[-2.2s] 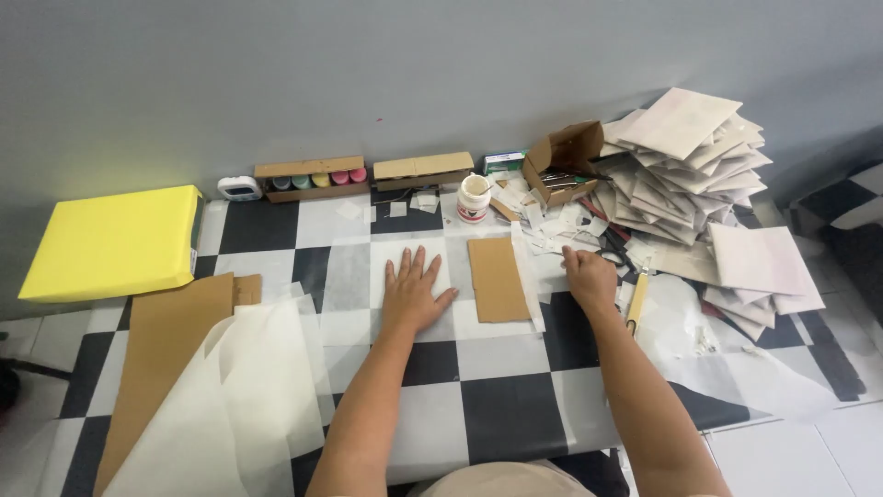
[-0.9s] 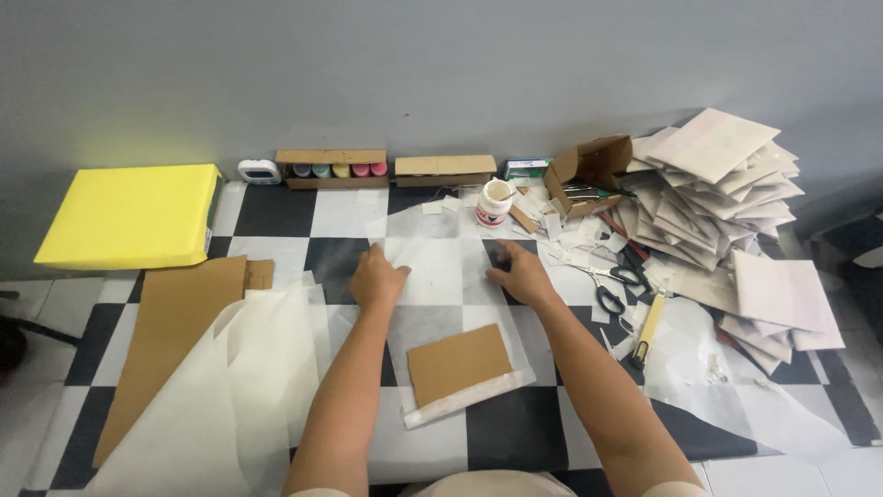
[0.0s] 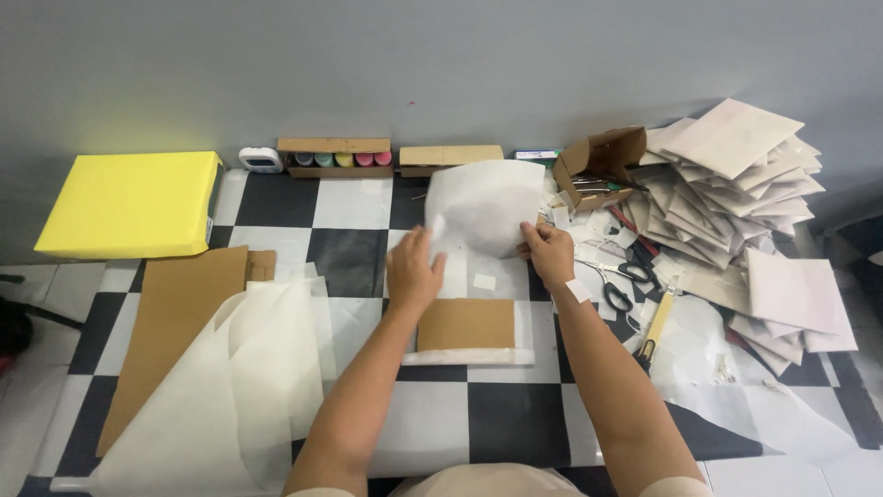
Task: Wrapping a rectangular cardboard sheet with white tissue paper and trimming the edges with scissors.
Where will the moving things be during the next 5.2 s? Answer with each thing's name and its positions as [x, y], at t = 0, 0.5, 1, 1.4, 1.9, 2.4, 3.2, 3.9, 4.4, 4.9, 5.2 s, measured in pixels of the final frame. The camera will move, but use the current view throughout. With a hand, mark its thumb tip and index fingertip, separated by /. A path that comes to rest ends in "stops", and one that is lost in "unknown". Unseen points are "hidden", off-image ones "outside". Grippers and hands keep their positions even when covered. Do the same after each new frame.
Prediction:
white tissue wrapping sheet: [476, 255] [482, 266] [478, 279] stops
small white square paper scrap: [484, 282] [484, 282] [488, 289] [540, 271] hidden hidden hidden hidden hidden hidden hidden
left hand: [442, 255]/[430, 231] [459, 312]/[435, 279] [454, 297]/[439, 270] [461, 305]/[439, 272] [433, 277]/[432, 261] [434, 280]/[433, 263] [432, 282]/[432, 265] [507, 365]/[514, 330] [511, 359]/[503, 338] [511, 359]/[496, 334] [494, 331]/[485, 300]
right hand: [525, 225]/[522, 235] [536, 240]/[536, 257] [488, 293]/[494, 286] [551, 261]/[556, 258] [519, 276]/[523, 266] [521, 279]/[522, 274] [521, 281]/[520, 274] [531, 281]/[529, 270] [627, 312]/[628, 276] [622, 294]/[621, 263] [634, 289]/[639, 267]

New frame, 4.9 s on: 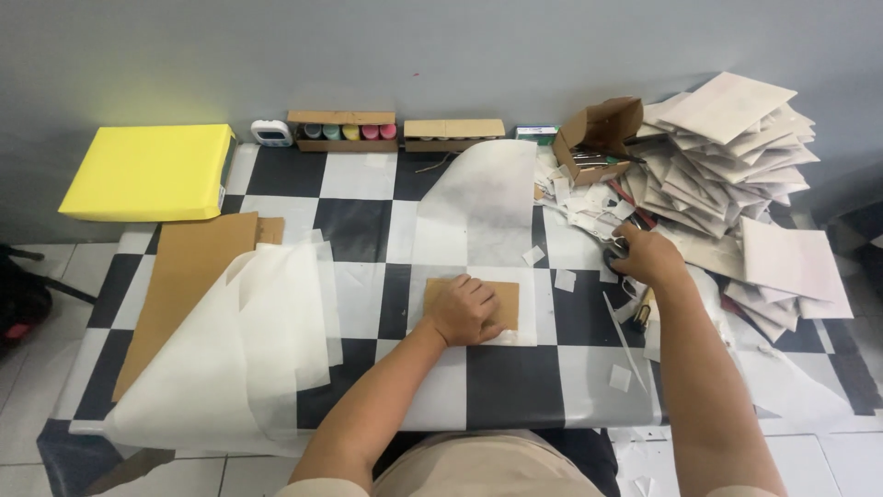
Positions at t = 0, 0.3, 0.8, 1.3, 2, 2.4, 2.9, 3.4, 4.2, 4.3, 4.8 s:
black-handled scissors: [613, 248] [625, 241] [598, 274] [599, 279] [591, 276] [582, 266] [571, 272] [567, 271] [559, 270] [556, 269] [550, 267]
left hand: [507, 325]/[492, 303] [491, 297]/[482, 269] [452, 294]/[427, 249] stops
right hand: [617, 266]/[617, 236] [629, 260]/[634, 239] [606, 292]/[599, 278] [605, 299]/[603, 288] [597, 291]/[595, 284] [584, 280]/[582, 271] [584, 293]/[578, 280] [582, 293]/[573, 277] [573, 289]/[564, 274] [568, 288]/[560, 272] [566, 288]/[558, 272]

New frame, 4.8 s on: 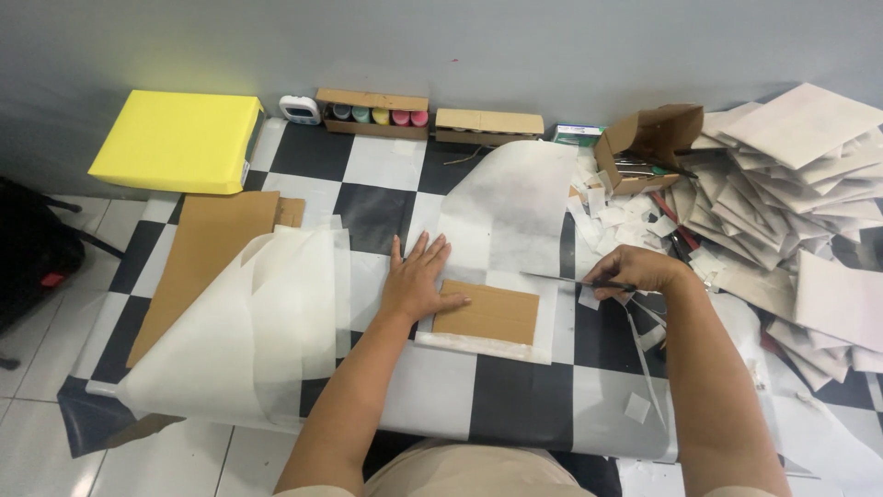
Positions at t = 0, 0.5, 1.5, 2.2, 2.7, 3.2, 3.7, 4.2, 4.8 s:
black-handled scissors: [579, 282] [570, 281] [554, 278] [547, 278] [540, 277] [533, 276] [527, 274] [520, 273] [506, 272]
right hand: [593, 304]/[587, 285] [583, 302]/[577, 285] [569, 299]/[563, 283] [559, 300]/[554, 282] [552, 299]/[549, 283] [546, 299]/[544, 282] [539, 299]/[540, 281] [530, 296]/[531, 279] [519, 297]/[520, 278]

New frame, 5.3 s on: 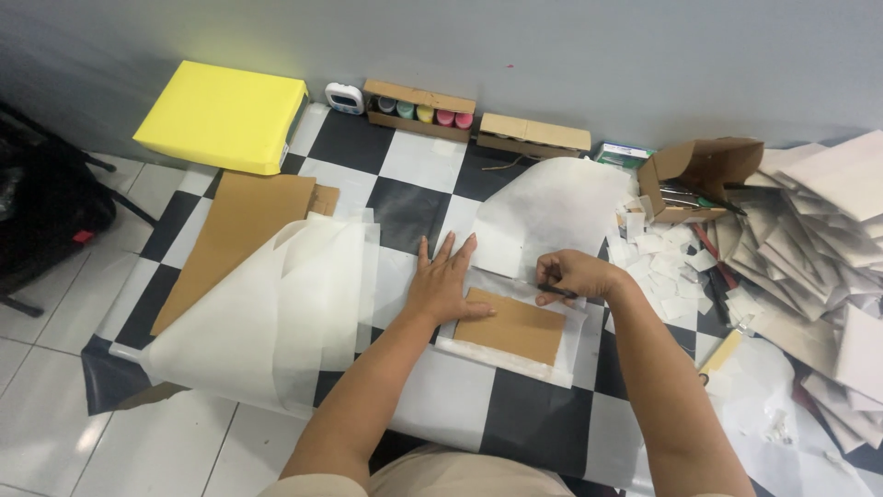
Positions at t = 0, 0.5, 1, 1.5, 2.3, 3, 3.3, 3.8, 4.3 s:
small brown cardboard rectangle: [510, 327] [510, 327] [510, 327] [510, 327] [509, 329] [511, 303] [496, 271] [513, 271] [503, 267]
white tissue wrapping sheet: [521, 272] [521, 272] [521, 272] [521, 272] [516, 336] [524, 318] [507, 281] [520, 271] [509, 260]
white tissue paper offcut: hidden hidden hidden hidden [623, 231] [639, 227] [734, 202] [723, 206] [723, 206]
black-handled scissors: [531, 286] [526, 283] [522, 283] [519, 283] [603, 274] [653, 282] stops
left hand: [493, 308]/[474, 238] [494, 310]/[474, 239] [493, 311]/[473, 237] [493, 312]/[470, 233] [492, 317]/[489, 230] [518, 334]/[507, 287] [486, 277]/[499, 261] [513, 296]/[506, 252] [511, 283]/[531, 257]
right hand: [539, 310]/[540, 290] [530, 308]/[534, 289] [527, 308]/[531, 288] [527, 308]/[529, 289] [591, 286]/[616, 274] [611, 268]/[646, 267] [717, 235]/[779, 238] [556, 267]/[567, 254] [522, 287]/[529, 273]

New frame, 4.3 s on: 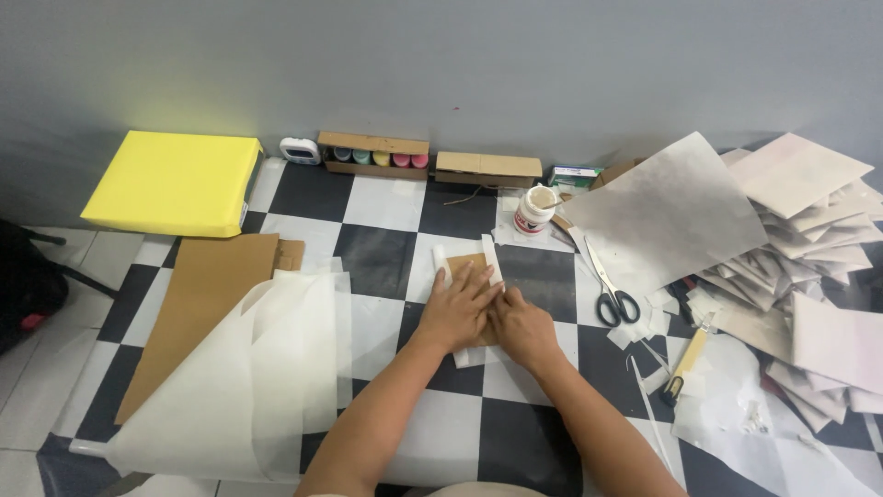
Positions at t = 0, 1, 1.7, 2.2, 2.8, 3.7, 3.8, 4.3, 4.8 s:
small brown cardboard rectangle: [473, 297] [482, 287] [467, 266] [465, 264] [465, 267] [457, 260] stops
white tissue wrapping sheet: [476, 297] [488, 289] [472, 275] [470, 272] [469, 275] [459, 269] stops
black-handled scissors: [608, 291] [608, 291] [609, 287] [608, 285] [596, 285] [520, 317] stops
left hand: [484, 312]/[499, 283] [462, 276]/[457, 271] [456, 276]/[455, 260] [453, 275]/[449, 259] [455, 279]/[449, 258] [445, 272]/[436, 252] stops
right hand: [494, 314]/[499, 299] [532, 300]/[540, 279] [612, 308]/[620, 285] [630, 307]/[631, 289] [610, 314]/[611, 301] [522, 344]/[523, 319] stops

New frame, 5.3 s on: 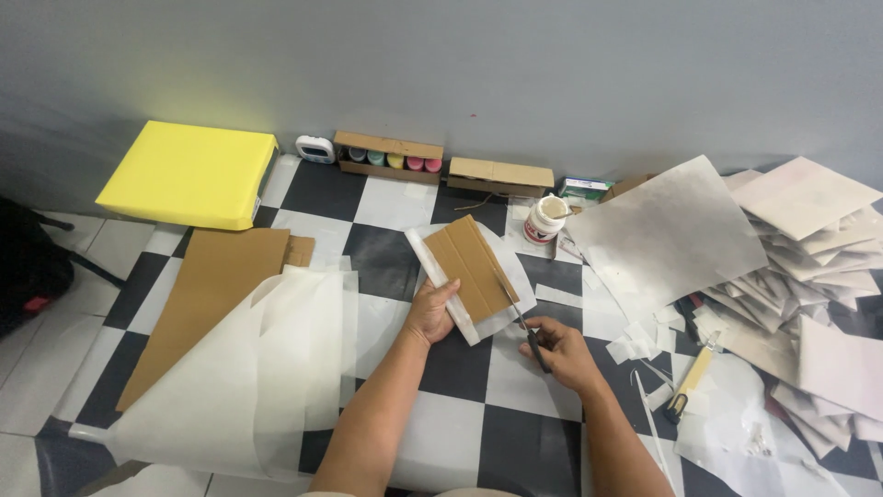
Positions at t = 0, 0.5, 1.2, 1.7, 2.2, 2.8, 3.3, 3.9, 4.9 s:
small brown cardboard rectangle: [470, 269] [475, 273] [474, 273] [479, 278] [479, 283] [477, 285] [483, 294] [489, 299] [488, 305]
white tissue wrapping sheet: [473, 277] [476, 280] [476, 280] [479, 286] [473, 295] [470, 297] [475, 307] [481, 312] [480, 317]
left hand: [460, 284]/[453, 260] [465, 289]/[458, 264] [461, 286]/[455, 263] [469, 292]/[462, 268] [449, 235]/[433, 210] [460, 245]/[462, 239] [470, 253]/[471, 244] [476, 259]/[478, 248] [475, 265]/[478, 255]
right hand: [519, 350]/[523, 328] [514, 346]/[519, 325] [512, 344]/[517, 325] [515, 338]/[518, 323] [513, 346]/[517, 328] [514, 352]/[519, 328] [517, 352]/[523, 307] [516, 346]/[533, 292] [507, 344]/[517, 327]

